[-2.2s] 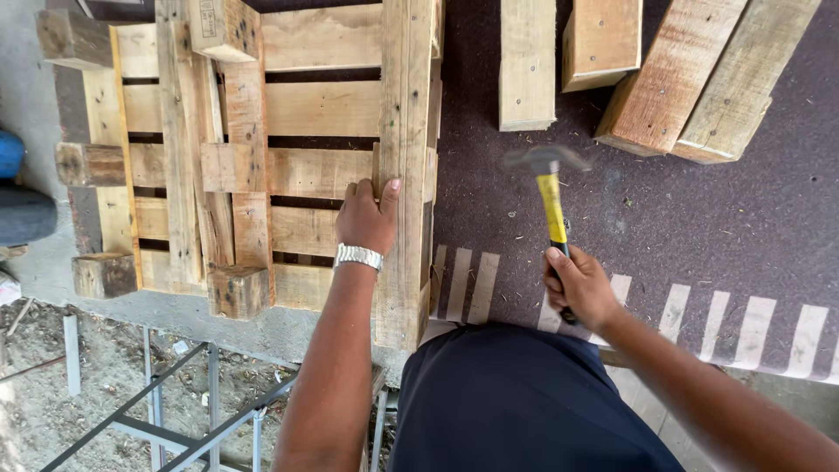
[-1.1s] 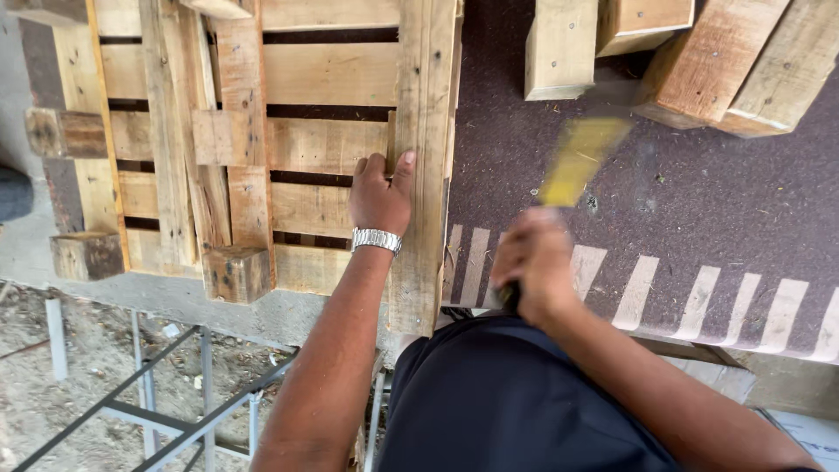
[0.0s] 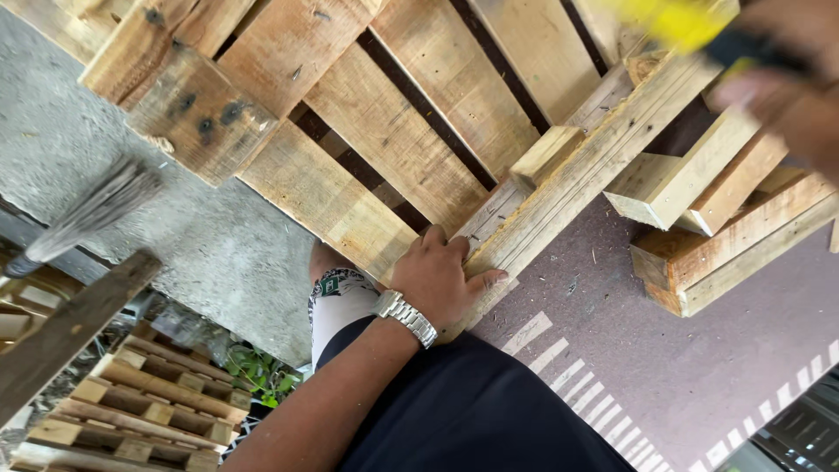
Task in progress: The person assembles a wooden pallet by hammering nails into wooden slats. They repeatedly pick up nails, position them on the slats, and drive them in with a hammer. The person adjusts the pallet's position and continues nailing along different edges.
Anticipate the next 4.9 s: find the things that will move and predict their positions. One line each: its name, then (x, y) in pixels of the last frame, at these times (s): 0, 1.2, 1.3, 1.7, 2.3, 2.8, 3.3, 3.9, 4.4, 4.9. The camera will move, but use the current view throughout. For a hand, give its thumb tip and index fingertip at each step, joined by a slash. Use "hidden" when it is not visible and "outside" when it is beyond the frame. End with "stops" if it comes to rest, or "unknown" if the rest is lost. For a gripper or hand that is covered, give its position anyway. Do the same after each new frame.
claw hammer with yellow and black handle: (675, 24) (620, 166) (630, 236) (577, 296) (586, 288) (581, 405) (522, 298) (513, 293) (512, 293) (527, 300)
small bunch of metal nails: hidden hidden hidden hidden hidden (415, 230) (460, 211) (552, 173) (574, 165) (582, 176)
left hand: (502, 277)/(462, 256) (496, 288)/(451, 254) (491, 289)/(452, 248) (504, 275)/(475, 241) (505, 275)/(478, 240) (431, 210)/(425, 212) (475, 200)/(478, 192) (552, 185)/(558, 180) (576, 175)/(577, 180) (588, 184)/(594, 179)
right hand: (660, 94)/(655, 78) (637, 251)/(635, 235) (619, 290)/(612, 291) (552, 327)/(544, 325) (551, 330)/(540, 331) (541, 395)/(539, 404) (487, 320)/(487, 318) (481, 315)/(480, 311) (481, 313)/(478, 310) (500, 318)/(493, 323)

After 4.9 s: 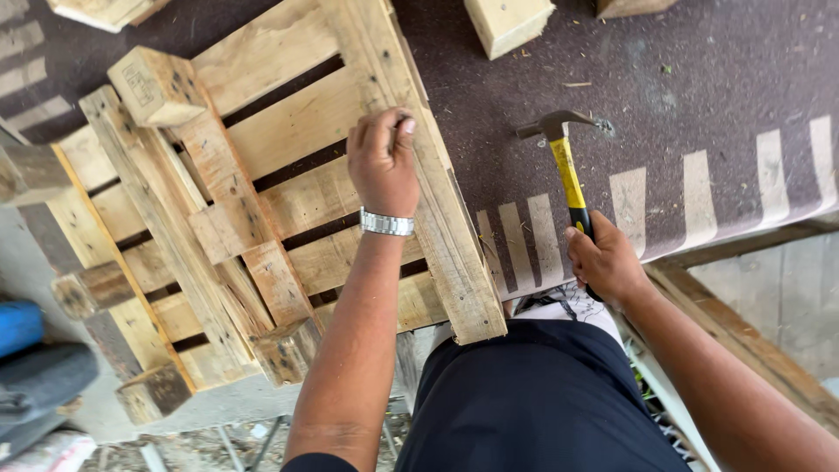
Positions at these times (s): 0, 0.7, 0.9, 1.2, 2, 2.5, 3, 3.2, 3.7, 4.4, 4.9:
claw hammer with yellow and black handle: (570, 186) (498, 133) (492, 148) (594, 62) (523, 93) (516, 84) (512, 137) (524, 173) (549, 202) (506, 175) (537, 153)
small bunch of metal nails: (397, 126) (410, 118) (412, 113) hidden hidden (401, 249) (380, 224) (382, 196) (395, 198) (407, 153) hidden
left hand: (412, 117)/(406, 112) (417, 110)/(408, 111) (419, 111)/(411, 111) (443, 180)/(360, 152) (447, 202)/(403, 193) (396, 248)/(395, 228) (369, 208)/(369, 205) (386, 178)/(383, 179) (396, 197)/(401, 186) (418, 150)/(420, 144) (428, 165)/(395, 136)
right hand: (564, 230)/(570, 237) (521, 200)/(536, 197) (521, 202)/(540, 204) (572, 195)/(571, 183) (547, 164)/(576, 143) (531, 186)/(553, 172) (544, 190)/(557, 186) (533, 230)/(549, 232) (564, 249)/(577, 250) (524, 241)/(531, 228) (536, 237)/(541, 235)

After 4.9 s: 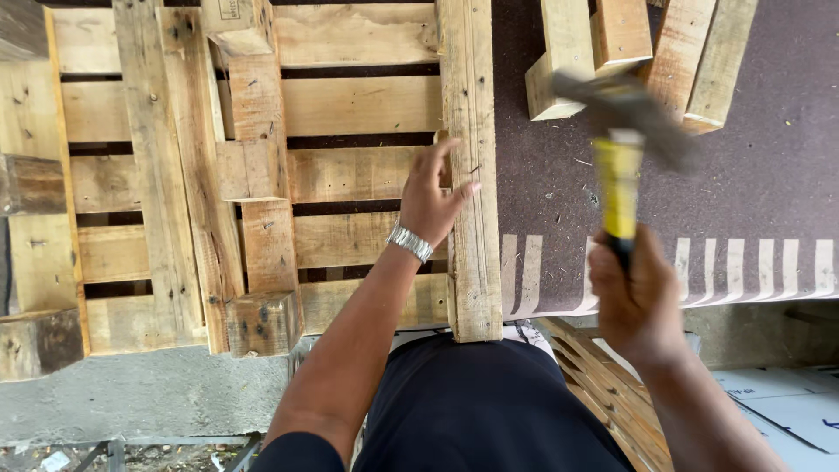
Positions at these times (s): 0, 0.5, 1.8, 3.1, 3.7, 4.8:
claw hammer with yellow and black handle: (619, 190) (795, 235) (582, 169) (558, 262) (559, 234) (363, 249)
left hand: (481, 184)/(455, 152) (484, 263)/(443, 259) (482, 254)/(458, 239) (371, 396)/(375, 386) (276, 388)/(259, 387) (195, 330)/(154, 321)
right hand: (601, 249)/(598, 251) (730, 255)/(697, 250) (588, 243)/(593, 240) (600, 290)/(600, 261) (565, 275)/(564, 272) (365, 289)/(383, 280)

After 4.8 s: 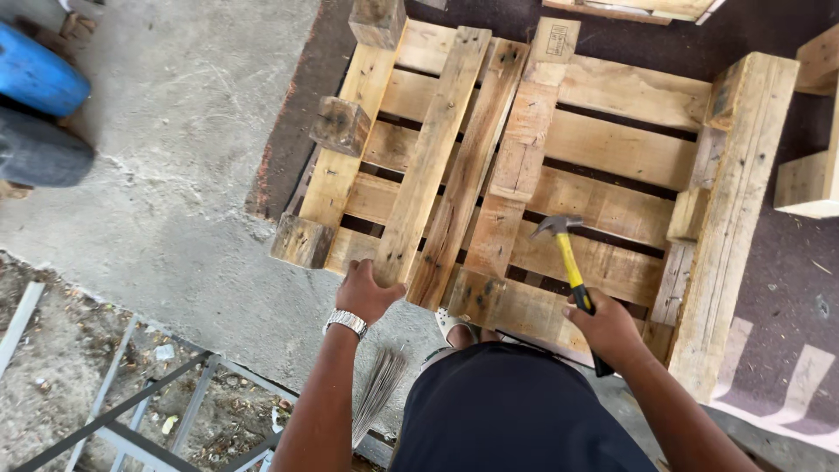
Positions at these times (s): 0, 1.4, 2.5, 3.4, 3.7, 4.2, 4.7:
claw hammer with yellow and black handle: (573, 273) (566, 275) (560, 276) (559, 278) (555, 278) (545, 295) (518, 323)
pale wooden slat: (430, 157) (302, 120) (338, 117) stops
brown cracked wooden slat: (468, 173) (468, 173) (474, 165) (511, 175) (506, 172) (503, 203) (503, 212)
left hand: (403, 287)/(371, 267) (303, 236)/(261, 231) (456, 262)/(409, 229) (465, 255)/(460, 256) (466, 249)/(459, 255) (478, 263)/(463, 261) (482, 280)/(486, 274)
right hand: (565, 309)/(578, 308) (562, 316)/(577, 312) (554, 320)/(571, 319) (553, 321)/(571, 320) (550, 322)/(566, 316) (521, 330)/(532, 334) (477, 331)/(487, 342)

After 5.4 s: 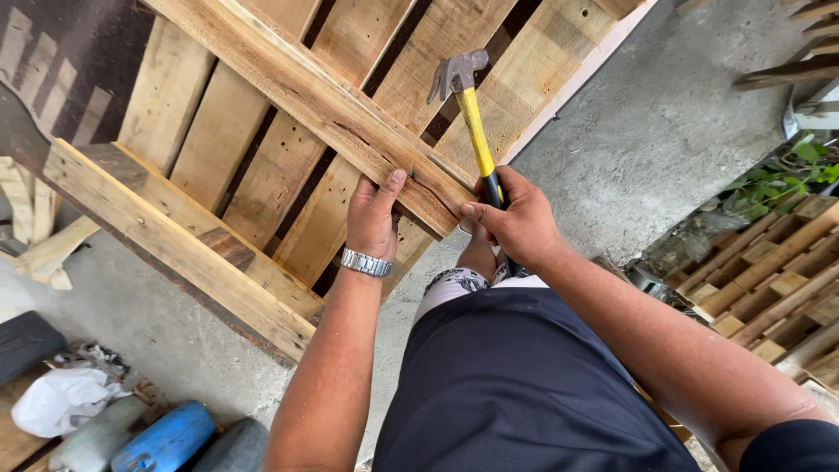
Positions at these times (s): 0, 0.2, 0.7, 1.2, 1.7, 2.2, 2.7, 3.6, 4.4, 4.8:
claw hammer with yellow and black handle: (480, 147) (482, 143) (478, 146) (475, 153) (557, 164) (501, 225) (536, 211) (490, 155) stops
brown cracked wooden slat: (315, 102) (313, 96) (300, 98) (291, 82) (295, 93) (295, 93) (295, 93) (313, 95) (307, 102) (311, 106)
small bunch of metal nails: hidden hidden hidden hidden (374, 255) (406, 201) (419, 190) (426, 183) (435, 196) (426, 198)
left hand: (398, 173)/(395, 153) (396, 173)/(394, 158) (392, 173)/(387, 162) (393, 174)/(387, 163) (364, 241)/(367, 226) (426, 195)/(425, 183) (434, 187)/(434, 180) (439, 181)/(439, 173) (449, 194)/(448, 183) (439, 192)/(440, 183)
right hand: (464, 207)/(478, 196) (464, 205)/(479, 196) (464, 208)/(479, 198) (465, 210)/(487, 206) (551, 217)/(559, 208) (519, 273)/(509, 261) (548, 263)/(538, 249) (464, 209)/(479, 200) stops

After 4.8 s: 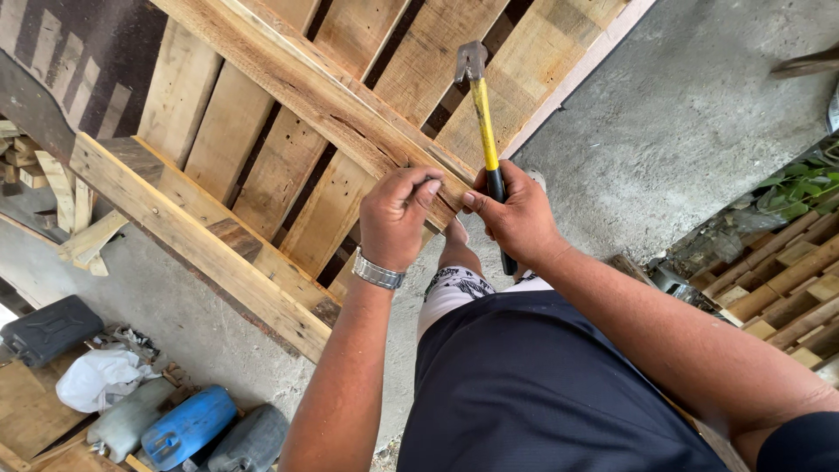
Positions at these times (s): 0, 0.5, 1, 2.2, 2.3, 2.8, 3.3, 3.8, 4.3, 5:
claw hammer with yellow and black handle: (488, 142) (490, 140) (488, 139) (535, 222) (542, 228) (576, 223) (589, 211) (496, 150) (484, 148) (559, 211)
brown cracked wooden slat: (308, 92) (313, 95) (311, 95) (317, 111) (317, 111) (317, 111) (317, 111) (330, 111) (332, 103) (319, 102)
small bunch of metal nails: (422, 185) (425, 182) (430, 188) (427, 192) (427, 191) (433, 195) (421, 217) hidden hidden hidden
left hand: (435, 179)/(437, 170) (441, 177)/(441, 165) (445, 183)/(445, 174) (454, 196)/(449, 185) (455, 197)/(450, 185) (449, 197)/(450, 190) (425, 195)/(421, 174) (375, 131)/(352, 119) (389, 145)/(362, 126) (380, 146)/(361, 127)
right hand: (464, 195)/(478, 190) (465, 194)/(478, 191) (465, 196)/(478, 190) (563, 258)/(566, 231) (572, 268)/(576, 242) (579, 261)/(585, 248) (594, 251)/(601, 248) (481, 214)/(496, 205) (468, 205)/(479, 197) (560, 238)/(563, 237)

